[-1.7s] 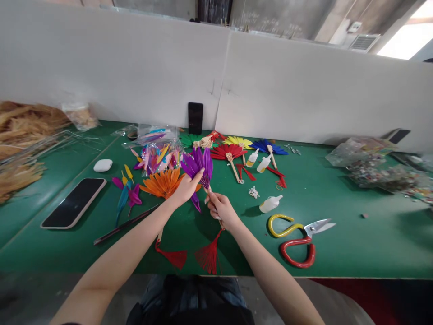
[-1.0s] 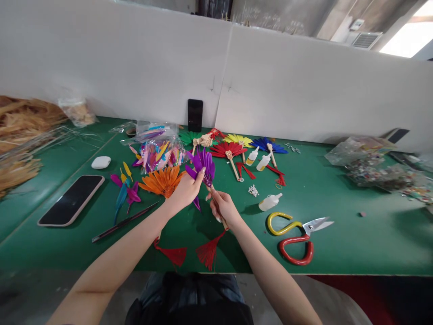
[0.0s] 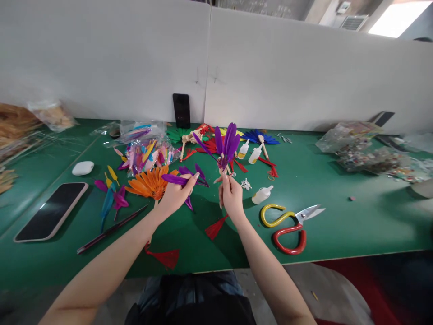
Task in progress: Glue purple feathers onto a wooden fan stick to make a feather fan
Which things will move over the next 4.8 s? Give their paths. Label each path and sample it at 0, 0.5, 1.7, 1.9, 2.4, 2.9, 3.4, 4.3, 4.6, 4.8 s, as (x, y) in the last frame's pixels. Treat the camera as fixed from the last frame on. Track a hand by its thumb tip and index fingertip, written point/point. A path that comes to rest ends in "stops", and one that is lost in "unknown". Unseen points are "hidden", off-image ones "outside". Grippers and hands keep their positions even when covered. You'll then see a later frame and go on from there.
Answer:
wooden fan stick with red tassel: (225, 188) (230, 187) (211, 196) (211, 196) (211, 196) (212, 196) (212, 195) (214, 195) (221, 193) (219, 187)
bunch of purple feathers: (226, 144) (232, 142) (191, 148) (191, 150) (193, 150) (195, 150) (197, 151) (208, 152) (213, 151) (161, 130)
left hand: (197, 176)/(190, 192) (197, 178)/(192, 184) (210, 157)/(216, 164) (211, 157)/(217, 165) (211, 159)/(216, 167) (211, 159)/(216, 168) (212, 158)/(217, 169) (220, 162)/(223, 173) (224, 160)/(230, 172) (193, 138)/(200, 149)
right hand: (226, 174)/(218, 184) (230, 174)/(222, 182) (207, 185)/(201, 192) (206, 184)/(201, 191) (207, 185)/(201, 191) (207, 183)/(201, 190) (208, 183)/(203, 191) (209, 183)/(205, 191) (216, 178)/(214, 187) (218, 177)/(211, 183)

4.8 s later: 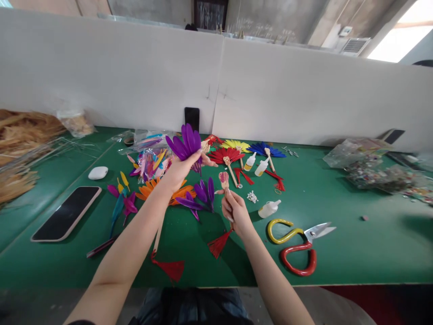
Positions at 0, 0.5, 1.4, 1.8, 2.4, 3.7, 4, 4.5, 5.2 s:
bunch of purple feathers: (186, 146) (203, 183) (204, 203) stops
left hand: (206, 150)/(211, 161) (211, 179)/(205, 173) (224, 172)/(216, 183) (227, 178)/(220, 183) (227, 182)/(222, 184) (227, 179)/(217, 186) (223, 176)/(219, 186) (228, 184)/(220, 185) (220, 183)/(225, 178)
right hand: (227, 188)/(219, 193) (225, 190)/(220, 187) (222, 193)/(217, 193) (220, 194)/(216, 195) (222, 193)/(218, 193) (221, 194)/(215, 196) stops

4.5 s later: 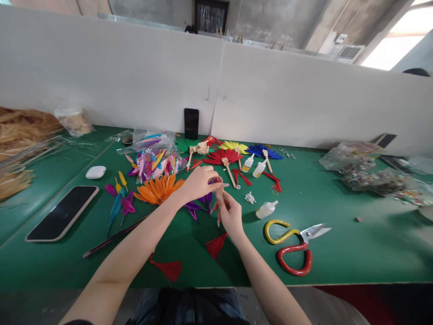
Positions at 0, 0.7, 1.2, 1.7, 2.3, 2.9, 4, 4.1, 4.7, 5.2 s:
left hand: (227, 185)/(219, 185) (218, 183)/(224, 178) (218, 184)/(220, 183) (217, 185)/(222, 180) (216, 181)/(222, 179) (218, 183)/(217, 184) (215, 180)/(216, 183) (215, 179)/(217, 180) (217, 180)/(220, 175) (219, 182)/(217, 182)
right hand: (218, 195)/(213, 197) (217, 196)/(213, 196) (218, 196)/(214, 200) (219, 196)/(214, 199) (220, 196)/(215, 200) (223, 198)/(217, 198) (221, 191)/(215, 193) (224, 189)/(219, 193) (223, 190)/(217, 194) (222, 193)/(219, 201)

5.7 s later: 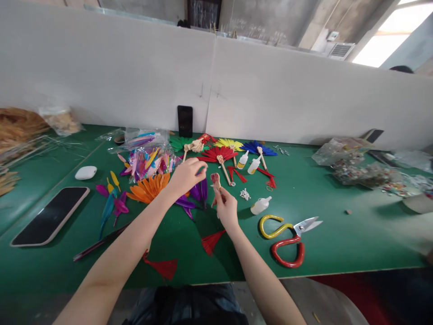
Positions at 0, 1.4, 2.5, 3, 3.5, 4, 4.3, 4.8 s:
wooden fan stick with red tassel: (219, 197) (220, 198) (222, 198) (222, 198) (222, 198) (224, 205) (246, 236) (226, 232)
left hand: (204, 169)/(207, 168) (213, 180)/(214, 176) (212, 179)/(217, 175) (212, 179)/(218, 175) (212, 178)/(214, 175) (218, 173)/(227, 171) (225, 182)/(239, 183) (216, 187)/(230, 206)
right hand: (218, 189)/(213, 193) (219, 189)/(214, 194) (219, 190)/(214, 194) (220, 191)/(215, 196) (221, 189)/(215, 193) (219, 190)/(213, 191) (235, 210)/(223, 207) (223, 212)/(227, 202)

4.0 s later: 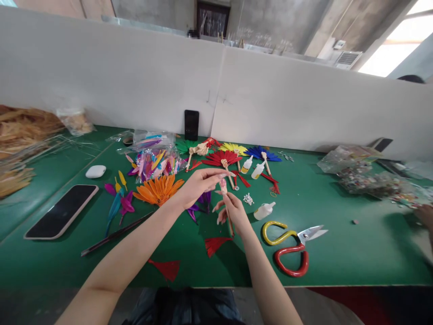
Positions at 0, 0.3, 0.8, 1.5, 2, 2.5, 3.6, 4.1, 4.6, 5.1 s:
wooden fan stick with red tassel: (227, 208) (250, 240) (229, 236) (224, 232) stops
orange feather fan: (158, 192) (158, 192) (158, 192) (158, 192) (159, 198) (161, 197) (128, 206) (125, 206) (101, 189) (111, 190)
left hand: (223, 176)/(231, 174) (231, 186)/(244, 186) (222, 190)/(234, 209) (206, 237)/(202, 311) (182, 220)/(174, 227) (163, 223)/(155, 231) (127, 237)/(123, 244) (123, 237)/(118, 246) (96, 227)/(88, 240) (100, 230)/(92, 247)
right hand: (223, 193)/(217, 193) (239, 213)/(227, 210) (226, 215)/(230, 205) (229, 218)/(227, 224) (242, 232)/(242, 243) (245, 233)/(239, 232) (177, 193)/(165, 188) (186, 188)/(179, 188) (176, 182)/(175, 181) (154, 177)/(156, 188)

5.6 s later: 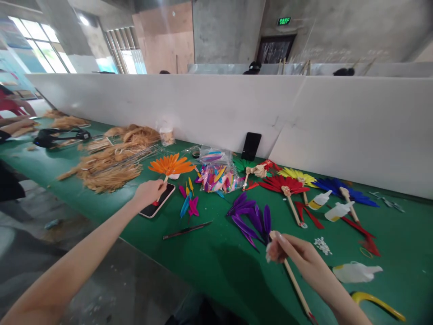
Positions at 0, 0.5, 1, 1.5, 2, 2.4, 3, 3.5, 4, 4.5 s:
wooden fan stick with red tassel: (292, 275) (292, 275) (292, 275) (292, 275) (292, 275) (292, 275) (287, 260) (292, 262) (278, 252) (274, 255)
orange feather fan: (170, 168) (144, 170) (185, 177) (224, 161) stops
left hand: (167, 184)/(160, 192) (134, 200)/(122, 210) (182, 200)/(176, 209) (220, 175)/(215, 179) (221, 172)/(214, 177) (217, 175)/(212, 184) (248, 242)/(244, 236) (266, 242)/(266, 233) (264, 233)/(262, 231) (264, 233)/(256, 238)
right hand: (277, 235)/(272, 256) (300, 259)/(291, 278) (299, 256)/(288, 276) (299, 256)/(288, 274) (302, 264)/(290, 283) (317, 281)/(305, 288) (287, 268)/(294, 271) (290, 269)/(291, 253) (272, 256)/(275, 232) (264, 248)/(278, 227)

